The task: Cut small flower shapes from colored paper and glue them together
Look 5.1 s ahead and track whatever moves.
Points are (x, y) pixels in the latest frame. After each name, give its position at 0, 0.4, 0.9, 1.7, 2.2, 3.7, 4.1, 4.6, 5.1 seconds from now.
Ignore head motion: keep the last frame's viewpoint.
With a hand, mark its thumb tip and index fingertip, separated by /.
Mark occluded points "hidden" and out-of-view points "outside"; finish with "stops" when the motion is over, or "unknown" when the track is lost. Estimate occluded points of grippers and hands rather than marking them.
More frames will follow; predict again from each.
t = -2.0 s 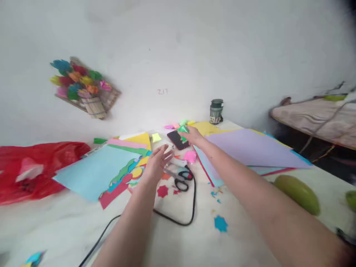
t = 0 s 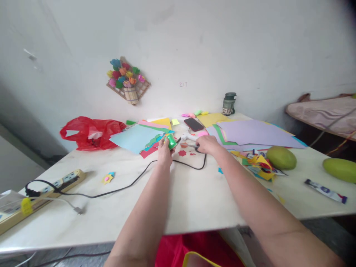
small green packet: (171, 141) (172, 141) (173, 142) (178, 145) stops
right hand: (199, 149)/(197, 147) (197, 150)/(196, 148) (189, 145)/(194, 148) (189, 148)/(191, 151) (190, 149)/(188, 149) (192, 148)/(192, 149) (193, 147)/(191, 147) (192, 151)/(192, 147) (192, 152)/(191, 148)

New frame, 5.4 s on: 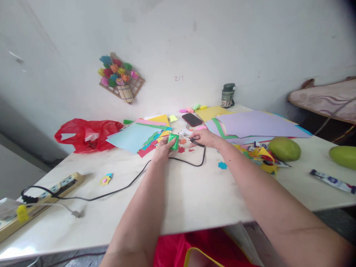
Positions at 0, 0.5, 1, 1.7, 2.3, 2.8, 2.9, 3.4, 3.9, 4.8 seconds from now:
black-handled scissors: (193, 140) (196, 130) (198, 138) (202, 139) (202, 139) (201, 139) (201, 139) (199, 139) (195, 139) (191, 140)
left hand: (177, 139)/(176, 138) (181, 144)/(181, 144) (173, 138)/(175, 139) (171, 137)/(172, 138) (170, 136)/(172, 138) (171, 137)/(172, 138) (172, 137)/(172, 138) (173, 138)/(173, 140) (171, 136)/(172, 138) (177, 140)/(177, 142)
right hand: (188, 147)/(189, 142) (195, 136)/(196, 132) (199, 139)/(198, 145) (205, 138)/(201, 146) (205, 139)/(201, 146) (204, 139)/(200, 146) (203, 139)/(200, 146) (201, 139)/(198, 146) (196, 141)/(194, 144) (191, 140)/(191, 146)

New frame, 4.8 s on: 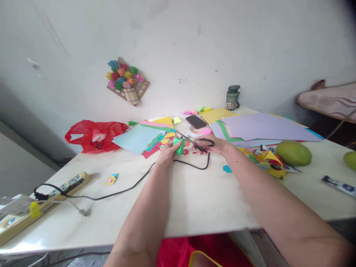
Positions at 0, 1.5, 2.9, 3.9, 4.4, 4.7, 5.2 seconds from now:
black-handled scissors: (196, 142) (195, 145) (217, 131) (222, 140) stops
left hand: (181, 142)/(181, 144) (187, 151)/(186, 152) (188, 147)/(184, 144) unknown
right hand: (196, 142)/(195, 148) (194, 146)/(194, 150) (217, 135)/(220, 138) (189, 144)/(186, 142) (185, 147)/(186, 143) stops

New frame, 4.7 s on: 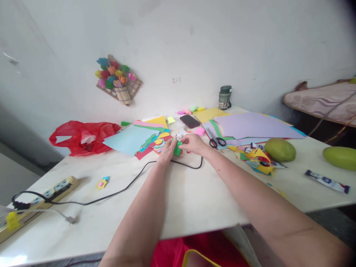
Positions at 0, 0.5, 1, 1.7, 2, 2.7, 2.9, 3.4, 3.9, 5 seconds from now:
left hand: (176, 140)/(178, 143) (180, 139)/(179, 143) (179, 140)/(177, 143) (179, 142)/(176, 143) (177, 142)/(175, 144) (181, 144)/(179, 145) (182, 145)/(178, 145) stops

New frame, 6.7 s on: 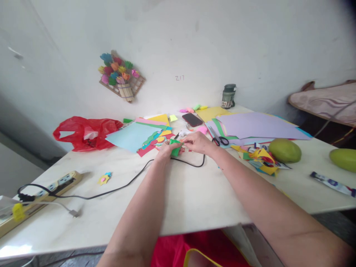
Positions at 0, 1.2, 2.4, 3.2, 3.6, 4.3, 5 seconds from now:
small green packet: (176, 148) hidden (159, 148) stops
red paper flower: hidden (180, 150) (181, 150) (180, 140) stops
right hand: (187, 144)/(180, 146) (189, 136)/(189, 135) (185, 144)/(185, 143) (186, 133)/(188, 138) (186, 137)/(189, 135) (188, 132)/(190, 133) (191, 129)/(192, 133)

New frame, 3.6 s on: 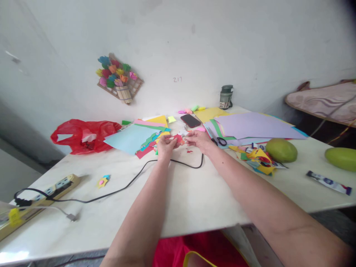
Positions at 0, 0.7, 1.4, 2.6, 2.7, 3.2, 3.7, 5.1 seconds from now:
left hand: (179, 137)/(171, 137) (181, 136)/(175, 138) (180, 138)/(176, 140) (178, 138)/(174, 140) (178, 138)/(174, 140) (178, 138)/(175, 140) (178, 138)/(176, 140) (181, 142)/(181, 142)
right hand: (184, 138)/(188, 136) (186, 133)/(188, 134) (189, 130)/(190, 135) (186, 131)/(189, 134) (186, 131)/(189, 135) (185, 132)/(188, 134) (185, 130)/(189, 136) (180, 138)/(182, 139)

